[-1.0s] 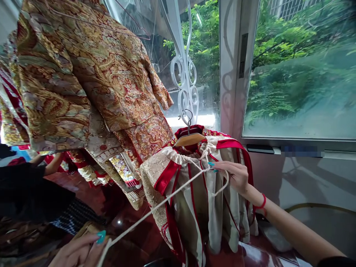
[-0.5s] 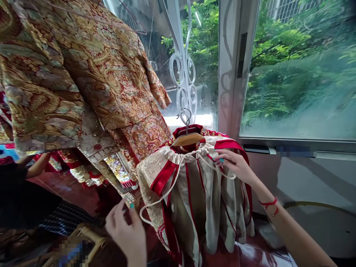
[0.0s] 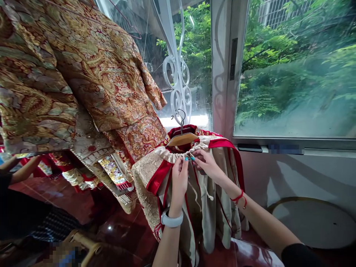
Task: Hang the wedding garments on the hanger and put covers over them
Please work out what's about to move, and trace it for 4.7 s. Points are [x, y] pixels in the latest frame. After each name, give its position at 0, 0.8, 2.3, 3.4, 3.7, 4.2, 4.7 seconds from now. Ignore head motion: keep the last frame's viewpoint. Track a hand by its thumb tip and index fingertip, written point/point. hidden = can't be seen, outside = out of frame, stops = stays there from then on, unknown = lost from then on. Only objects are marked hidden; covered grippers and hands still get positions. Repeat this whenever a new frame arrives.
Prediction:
left hand: [186, 159]/[187, 164] [177, 168]/[180, 167] [176, 160]/[179, 163] [180, 173]/[177, 178] [176, 172]/[174, 177] stops
right hand: [191, 157]/[194, 158] [209, 162]/[204, 164] [203, 147]/[200, 150] [212, 145]/[207, 152] [212, 146]/[215, 153] [217, 146]/[214, 156] [222, 152]/[223, 159]

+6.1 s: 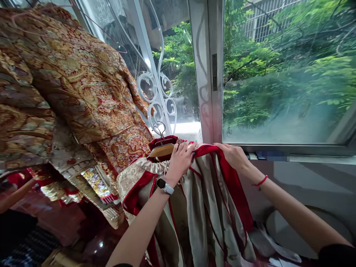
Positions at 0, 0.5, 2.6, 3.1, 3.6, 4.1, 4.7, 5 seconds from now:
cream drawstring skirt with red trim: [195, 208] [189, 215] [172, 216] stops
left hand: [192, 153]/[196, 143] [186, 158]/[195, 148] unknown
right hand: [225, 154]/[213, 148] [213, 168]/[208, 160] unknown

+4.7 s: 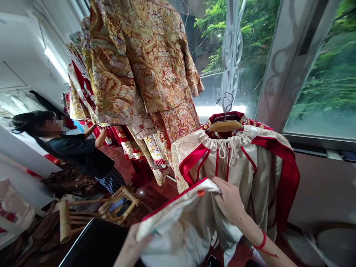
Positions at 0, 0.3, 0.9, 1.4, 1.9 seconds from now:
cream drawstring skirt with red trim: [245, 182] [245, 182] [242, 185] [251, 178] [253, 180]
gold sequined jacket with red trim: [178, 226] [155, 218] [158, 193] [161, 176] [176, 186]
left hand: [154, 228]/[150, 221] [131, 180]/[134, 170] unknown
right hand: [215, 190]/[207, 187] [238, 146]/[240, 131] [255, 133]/[248, 129] [260, 132]/[249, 131] [257, 135]/[247, 134]

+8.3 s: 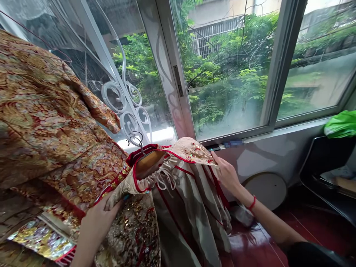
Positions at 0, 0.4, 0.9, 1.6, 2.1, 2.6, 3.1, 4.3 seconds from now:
gold sequined jacket with red trim: [142, 208] [154, 201] [147, 207] [165, 200] [152, 201] [178, 191] [168, 205] [150, 228]
right hand: [216, 169]/[208, 155] [196, 208]/[193, 183] [211, 190]/[209, 174] [203, 226]/[191, 210] [195, 207]/[192, 194] [184, 161]/[185, 158] [185, 163]/[181, 157] [181, 172]/[182, 169]

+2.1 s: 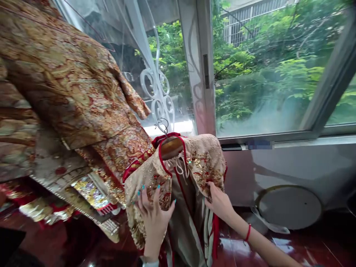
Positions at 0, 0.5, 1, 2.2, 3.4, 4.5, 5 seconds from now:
gold sequined jacket with red trim: [170, 182] [195, 178] [183, 188] [167, 203] [160, 184] [194, 173] [161, 187]
left hand: [166, 197]/[155, 188] [147, 224]/[135, 211] [170, 204]/[162, 193] [171, 246]/[176, 237] [160, 181]/[155, 178] [154, 176]/[155, 184] [174, 168]/[177, 173]
right hand: [208, 197]/[206, 184] [204, 152]/[205, 149] [204, 154]/[200, 147] [200, 161]/[201, 158] [196, 174]/[195, 175] [188, 183]/[194, 191] [181, 187]/[177, 187]

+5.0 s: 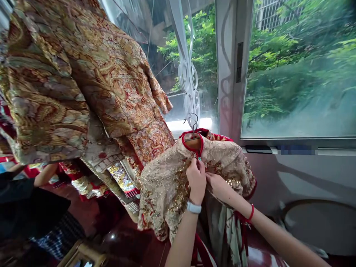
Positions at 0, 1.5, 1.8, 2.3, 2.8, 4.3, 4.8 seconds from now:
gold sequined jacket with red trim: [186, 182] [195, 194] [195, 192] [191, 186] [190, 187] [191, 183] [192, 190]
left hand: [201, 164]/[204, 170] [206, 240]/[210, 237] [199, 248]/[203, 247] [188, 230]/[183, 226] [207, 221]/[209, 215] unknown
right hand: [206, 184]/[201, 184] [201, 147]/[213, 152] [205, 145]/[213, 147] [191, 170]/[193, 168] [186, 148]/[180, 150] [187, 146]/[178, 148] [206, 162]/[199, 154]

